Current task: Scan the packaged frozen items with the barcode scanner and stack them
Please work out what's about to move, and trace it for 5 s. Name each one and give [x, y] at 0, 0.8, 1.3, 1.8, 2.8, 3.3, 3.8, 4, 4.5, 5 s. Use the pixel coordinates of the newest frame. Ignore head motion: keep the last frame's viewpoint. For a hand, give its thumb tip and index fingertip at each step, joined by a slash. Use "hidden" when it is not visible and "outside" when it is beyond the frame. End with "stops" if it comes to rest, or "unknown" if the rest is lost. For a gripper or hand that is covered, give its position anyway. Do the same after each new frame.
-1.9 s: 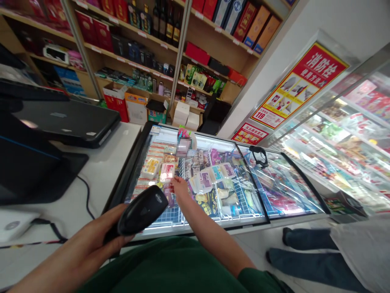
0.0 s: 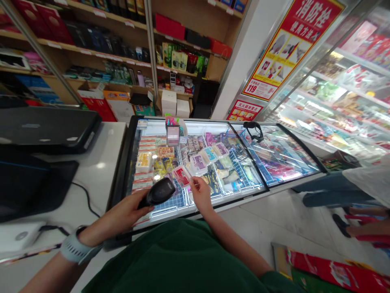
black handheld barcode scanner: [159, 193] [162, 195] [163, 195] [162, 194] [153, 196] [139, 198] [117, 204] [117, 204] [127, 199] [150, 195]
red-label clear packet: [182, 176] [180, 178] [180, 179] [179, 179] [212, 154] stops
yellow-label clear packet: [144, 160] [144, 160] [144, 160] [144, 160] [144, 160] [144, 160] [144, 160] [144, 160] [155, 163] [174, 176]
left hand: [156, 205]/[160, 192] [159, 210]/[161, 194] [160, 209]/[163, 193] [161, 208]/[163, 192] [151, 210]/[152, 195] [139, 212]/[140, 199] [117, 219]/[121, 205] [117, 218]/[121, 206] [124, 214]/[126, 202] [149, 211]/[150, 196]
right hand: [191, 183]/[191, 179] [190, 185]/[189, 180] [189, 185]/[189, 181] [189, 186]/[188, 182] [222, 159]/[220, 162] [175, 180]/[176, 184] [143, 165]/[147, 169] [144, 164]/[149, 167] [158, 165]/[160, 166] [180, 180]/[182, 180]

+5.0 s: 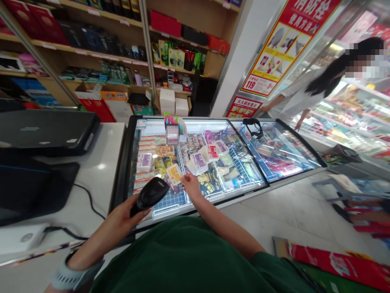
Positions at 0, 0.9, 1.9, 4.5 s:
black handheld barcode scanner: [152, 194] [161, 193] [159, 192] [128, 199]
yellow-label clear packet: [174, 174] [179, 177] [182, 174] [223, 147]
purple-label clear packet: [145, 160] [145, 160] [145, 160] [153, 162]
left hand: [151, 209]/[152, 194] [159, 206]/[160, 192] [159, 206]/[159, 193] [127, 212]/[128, 201]
right hand: [181, 178]/[182, 178] [188, 181]/[189, 180] [191, 178]/[192, 177] [157, 165]/[160, 165]

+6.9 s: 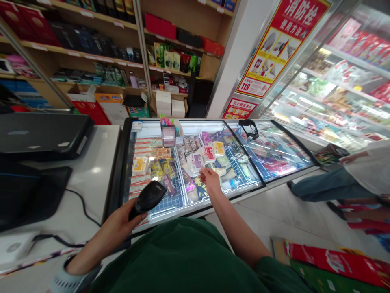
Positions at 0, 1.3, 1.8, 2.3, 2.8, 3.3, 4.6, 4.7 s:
black handheld barcode scanner: [150, 197] [120, 204] [113, 204] [125, 201] [142, 200] [145, 200] stops
yellow-label clear packet: [140, 164] [140, 164] [147, 166] [156, 167] [165, 169] [169, 172] stops
left hand: [148, 212]/[148, 198] [119, 219]/[120, 207] [112, 218]/[115, 209] [124, 213]/[125, 203] [141, 213]/[140, 201] [144, 213]/[144, 201] stops
right hand: [201, 166]/[202, 170] [147, 171]/[151, 175] unknown

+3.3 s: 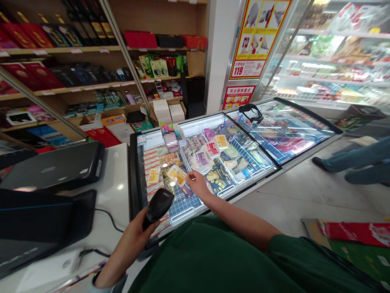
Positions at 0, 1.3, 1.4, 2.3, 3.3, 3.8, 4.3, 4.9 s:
black handheld barcode scanner: [159, 206] [160, 205] [160, 205] [160, 203] [158, 204] [140, 214] [133, 215] [135, 213]
yellow-label clear packet: [177, 175] [177, 176] [177, 176] [208, 147] [212, 148] stops
left hand: [160, 218]/[158, 207] [161, 217]/[160, 206] [161, 217]/[160, 205] [161, 216]/[158, 204] [157, 216]/[156, 206] [141, 226]/[141, 216] [133, 226]/[134, 218] [136, 224]/[136, 217]
right hand: [186, 178]/[186, 177] [185, 179]/[186, 178] [185, 179]/[186, 178] [214, 151]/[215, 153] [201, 181]/[202, 186] [160, 178]/[160, 174] [158, 178]/[150, 175] [154, 178]/[153, 172]

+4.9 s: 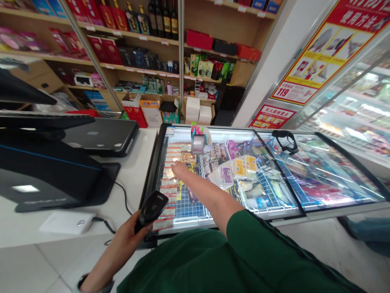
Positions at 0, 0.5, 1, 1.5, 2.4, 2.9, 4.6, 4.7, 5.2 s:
black handheld barcode scanner: [153, 208] [159, 206] [176, 207] [197, 211] [196, 209] [194, 211] [362, 204] [362, 201] [294, 197]
yellow-label clear packet: [170, 173] [184, 185] [205, 186] [216, 189] [213, 190] [229, 173] stops
left hand: [152, 220]/[152, 211] [159, 219]/[157, 208] [176, 224]/[174, 205] [196, 231]/[195, 208] [196, 228]/[195, 207] [196, 230]/[195, 209] [216, 252]/[212, 257] [222, 251]/[219, 254] [205, 208]/[205, 202]
right hand: [172, 174]/[173, 168] [185, 194]/[191, 183] [208, 197]/[213, 186] [217, 199]/[224, 189] [214, 202]/[222, 190] [225, 181]/[236, 177] [340, 198]/[348, 200] [340, 198]/[348, 200] [282, 200]/[279, 199]

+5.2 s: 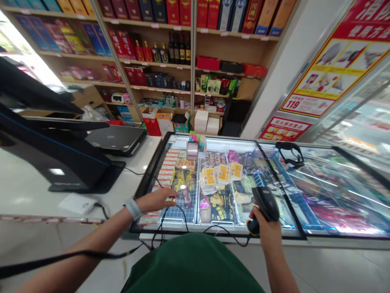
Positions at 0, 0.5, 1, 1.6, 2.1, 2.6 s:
black handheld barcode scanner: [265, 204] [248, 200] [242, 204] [233, 200] [209, 202] [208, 203]
yellow-label clear packet: [209, 177] [209, 177] [207, 176] [196, 174] [184, 175] [185, 176]
left hand: [175, 204]/[179, 199] [203, 184]/[195, 170] [207, 182]/[201, 186] [193, 176]/[190, 182] [178, 178]/[175, 179] [178, 179]/[176, 180]
right hand: [251, 206]/[253, 206] [239, 206]/[239, 211] [234, 210]/[234, 214] [227, 210]/[228, 209] [211, 216]/[209, 207] [211, 218]/[208, 204]

